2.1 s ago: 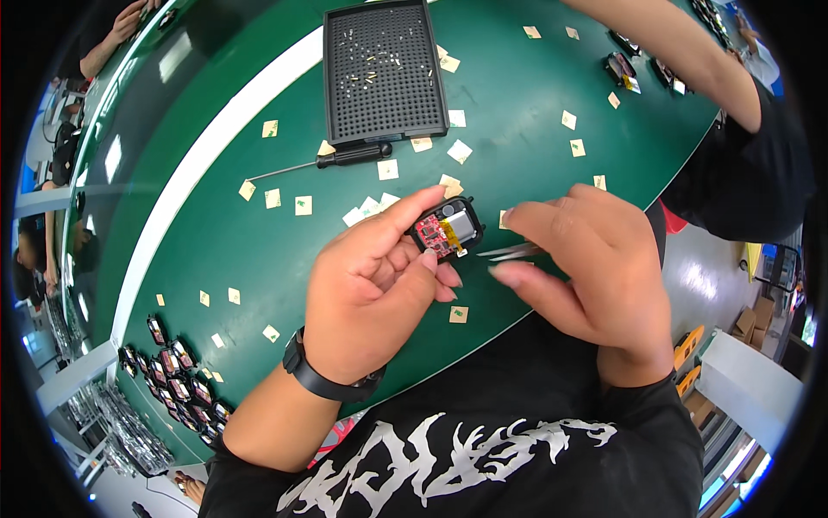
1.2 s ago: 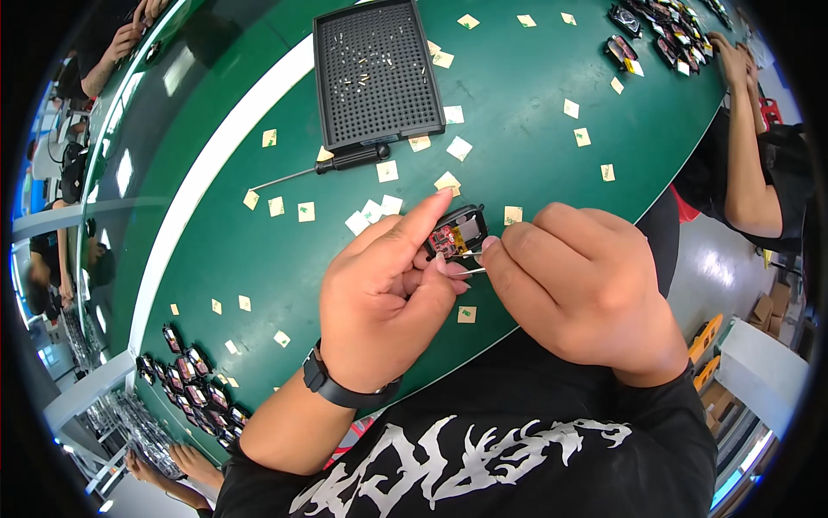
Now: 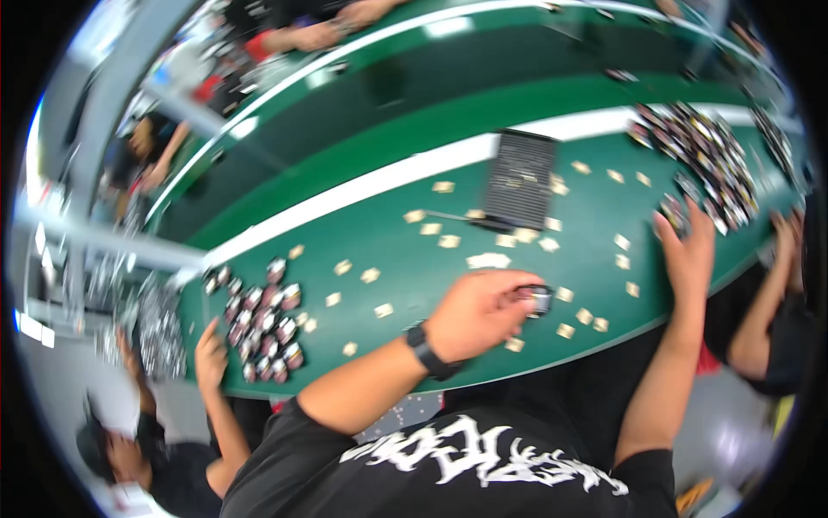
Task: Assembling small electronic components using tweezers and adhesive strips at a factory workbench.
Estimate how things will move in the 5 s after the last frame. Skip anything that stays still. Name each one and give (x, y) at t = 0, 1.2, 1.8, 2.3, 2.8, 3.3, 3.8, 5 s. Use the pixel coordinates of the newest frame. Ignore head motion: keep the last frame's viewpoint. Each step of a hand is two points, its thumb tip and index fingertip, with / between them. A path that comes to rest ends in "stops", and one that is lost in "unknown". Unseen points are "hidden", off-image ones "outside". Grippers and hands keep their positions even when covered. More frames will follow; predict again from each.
metal tweezers: hidden (561, 321) (552, 311) (574, 262) (541, 298) (540, 297) (547, 300) (567, 303)
black casing with red circuit board and battery: (674, 214) (545, 301) (522, 294) (515, 281) (509, 282) (519, 283) (522, 286) (514, 288)
left hand: (530, 307)/(542, 286) (533, 299)/(546, 282) (514, 291)/(524, 284) (513, 288)/(516, 258) (508, 288)/(511, 267) (507, 292)/(522, 261) (510, 293)/(527, 263) (511, 296)/(511, 281)
right hand: (663, 220)/(688, 200) (553, 330)/(557, 289) (536, 327)/(543, 275) (566, 283)/(569, 269) (554, 312)/(556, 300) (560, 315)/(561, 304) (563, 314)/(568, 306) (535, 303)/(544, 307)

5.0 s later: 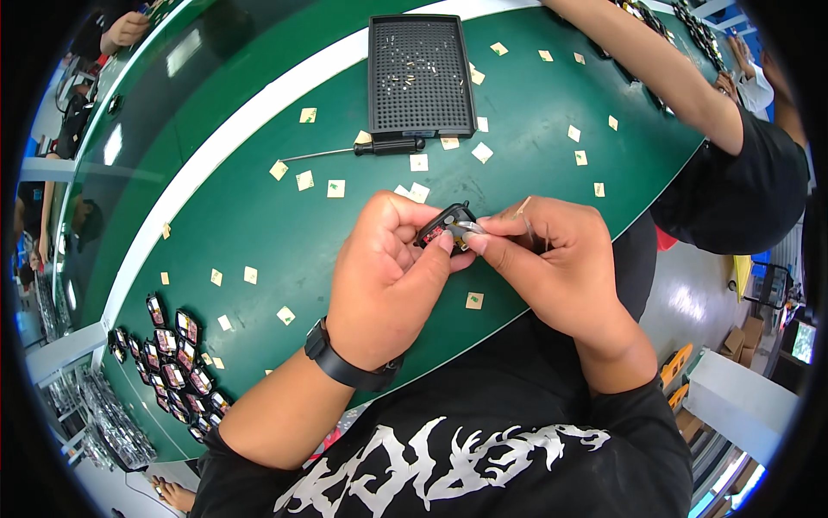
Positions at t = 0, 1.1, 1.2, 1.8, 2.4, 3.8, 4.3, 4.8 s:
metal tweezers: (529, 229) (529, 191) (528, 191) (524, 200) (554, 219) hidden (548, 166) (523, 187)
black casing with red circuit board and battery: (448, 229) (454, 226) (455, 226) (460, 226) (457, 259) hidden hidden hidden
black casing with red circuit board and battery: (629, 66) (629, 66) (629, 66) (629, 66) (629, 66) (651, 95) (471, 218) (445, 213)
left hand: (446, 240)/(440, 219) (449, 243)/(444, 210) (450, 244)/(444, 211) (456, 244)/(450, 209) (447, 268)/(447, 242) (158, 336)/(140, 325) (467, 225)/(473, 215) (438, 210)/(447, 181)
right hand: (483, 240)/(496, 241) (471, 218)/(485, 212) (470, 219)/(485, 209) (478, 225)/(476, 223) (533, 251)/(535, 228) (654, 102)/(653, 101) (501, 179)/(496, 211) (532, 158)/(550, 201)

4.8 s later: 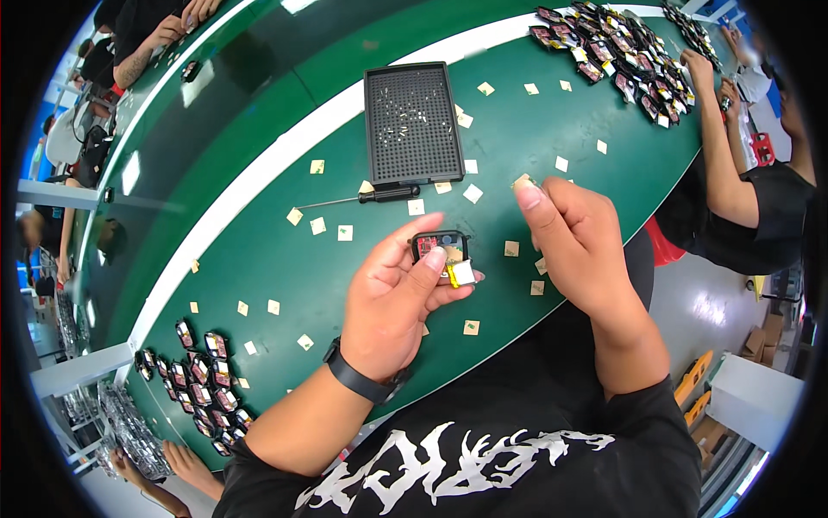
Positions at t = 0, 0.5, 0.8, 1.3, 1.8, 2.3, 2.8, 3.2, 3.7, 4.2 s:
metal tweezers: (508, 224) (484, 246) (477, 263) (474, 262) (517, 239) (518, 240) (521, 235) (518, 238) (509, 221) hidden
black casing with red circuit board and battery: (440, 251) (443, 256) (448, 259) (447, 252) (451, 256) (448, 264) (450, 253) (447, 254) (458, 259) (449, 246)
left hand: (432, 250)/(442, 221) (443, 266)/(435, 231) (447, 267)/(445, 242) (439, 258)/(447, 231) (449, 262)/(447, 243) (451, 269)/(444, 258) (458, 268)/(449, 252) (459, 267)/(452, 245) (463, 275)/(460, 253) (449, 264)/(449, 220)
right hand: (514, 197)/(536, 234) (510, 260)/(509, 244) (515, 281)/(504, 261) (495, 273)/(498, 260) (479, 263)/(488, 262) (480, 268)/(482, 261) (471, 257)/(472, 248) (474, 257)/(471, 249) (468, 247)/(484, 237) (602, 146)/(607, 150)

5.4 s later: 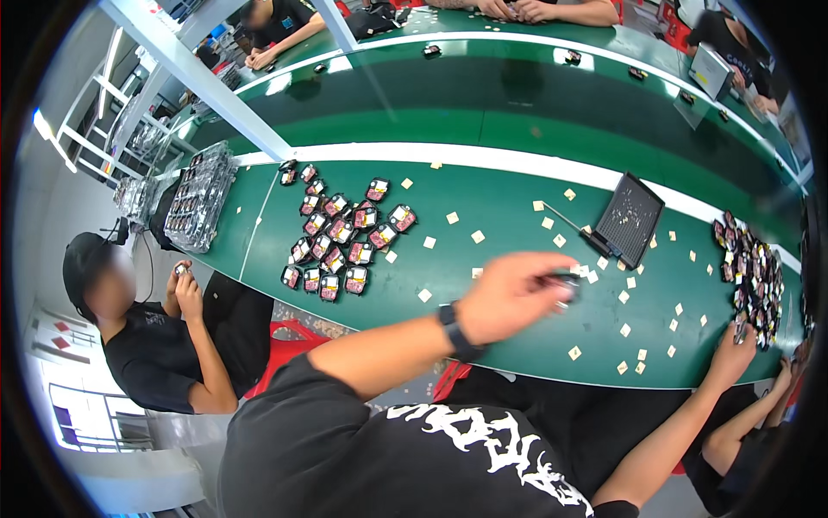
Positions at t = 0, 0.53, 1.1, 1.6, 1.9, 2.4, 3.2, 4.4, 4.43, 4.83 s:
metal tweezers: hidden hidden hidden (575, 351) (551, 362) (584, 365) (570, 313) (592, 326) stops
black casing with red circuit board and battery: (560, 285) (349, 208) hidden hidden hidden hidden hidden hidden hidden hidden
black casing with red circuit board and battery: (740, 330) (738, 333) (610, 320) (562, 322) (560, 330) (548, 309) (555, 302) (549, 299) stops
left hand: (558, 288)/(569, 260) (355, 214)/(350, 194) (569, 298)/(586, 277) (556, 314)/(571, 301) (553, 331)/(575, 313) (542, 315)/(559, 298) (547, 308)/(562, 288) stops
right hand: (738, 326)/(748, 326) (735, 338)/(737, 340) (613, 339)/(621, 333) (565, 348)/(570, 339) (553, 370)/(566, 353) (574, 366)/(583, 379) (575, 333)/(583, 329) (561, 323)/(563, 321) stops

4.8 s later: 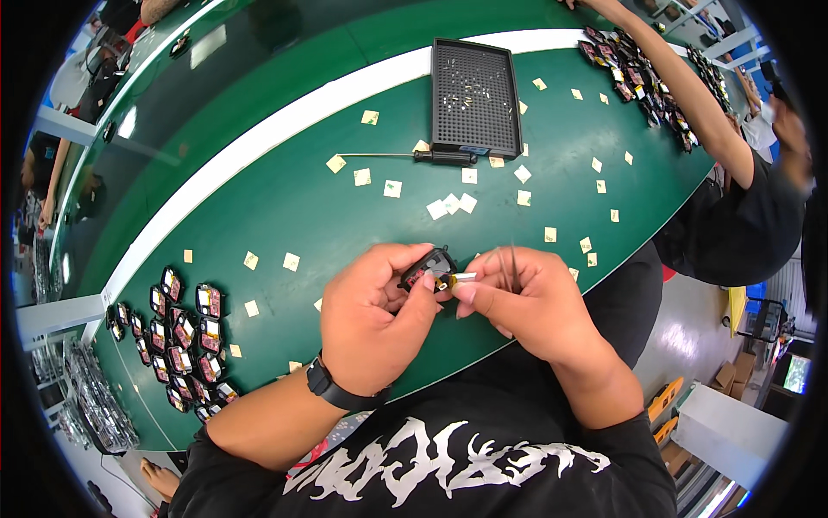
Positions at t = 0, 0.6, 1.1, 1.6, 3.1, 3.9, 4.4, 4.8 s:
metal tweezers: (508, 268) (492, 268) (489, 257) (479, 250) hidden (554, 279) (541, 238) (558, 238)
black casing with red circuit board and battery: hidden hidden hidden hidden (609, 118) (482, 207) (473, 219) (468, 217)
left hand: (429, 280)/(429, 250) (428, 286)/(434, 251) (434, 288)/(441, 250) (422, 282)/(421, 240) (174, 272)/(156, 258) (484, 221)/(491, 178) (481, 235)/(479, 191) (474, 237)/(473, 196)
right hand: (463, 290)/(462, 288) (461, 281)/(457, 275) (454, 278)/(459, 279) (445, 265)/(467, 272) (623, 138)/(622, 126) (544, 250)/(550, 221) (523, 237)/(561, 242) (523, 240)/(574, 256)

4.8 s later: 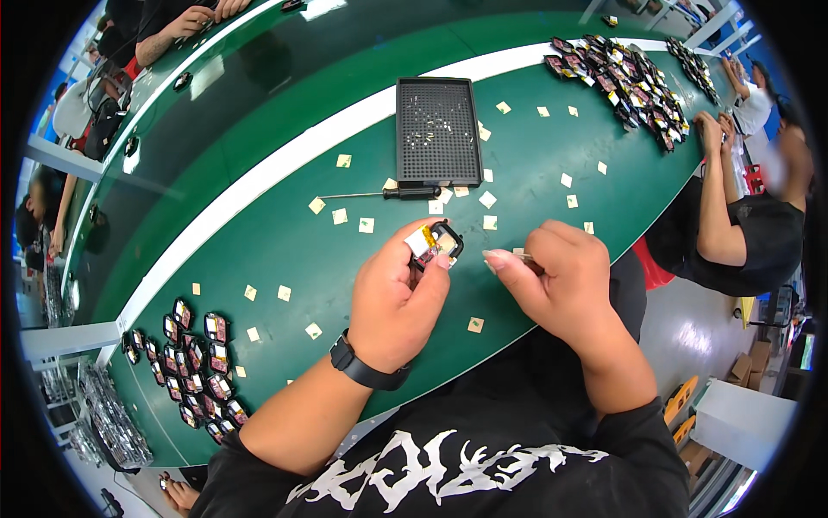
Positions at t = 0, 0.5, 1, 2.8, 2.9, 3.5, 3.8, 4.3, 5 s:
metal tweezers: (524, 258) (482, 245) (479, 250) (531, 234) (528, 235) hidden hidden hidden hidden
black casing with red circuit board and battery: (437, 245) (441, 242) (448, 250) (469, 268) (471, 268) (457, 270) (469, 276) (375, 261) hidden
black casing with red circuit board and battery: hidden hidden hidden hidden hidden hidden (634, 127) (639, 127) (617, 153)
left hand: (442, 263)/(441, 226) (443, 257)/(444, 224) (438, 255)/(457, 232) (468, 289)/(480, 244) (467, 289)/(480, 244) (444, 299)/(470, 239) (448, 300)/(480, 248) (371, 270)/(372, 252) (190, 301)/(165, 292)
right hand: (489, 262)/(542, 274) (498, 260)/(501, 250) (486, 268)/(495, 256) (480, 264)/(498, 247) (480, 267)/(497, 247) (626, 145)/(634, 127) (634, 131)/(638, 112) (643, 135)/(644, 124) (635, 169)/(636, 153)

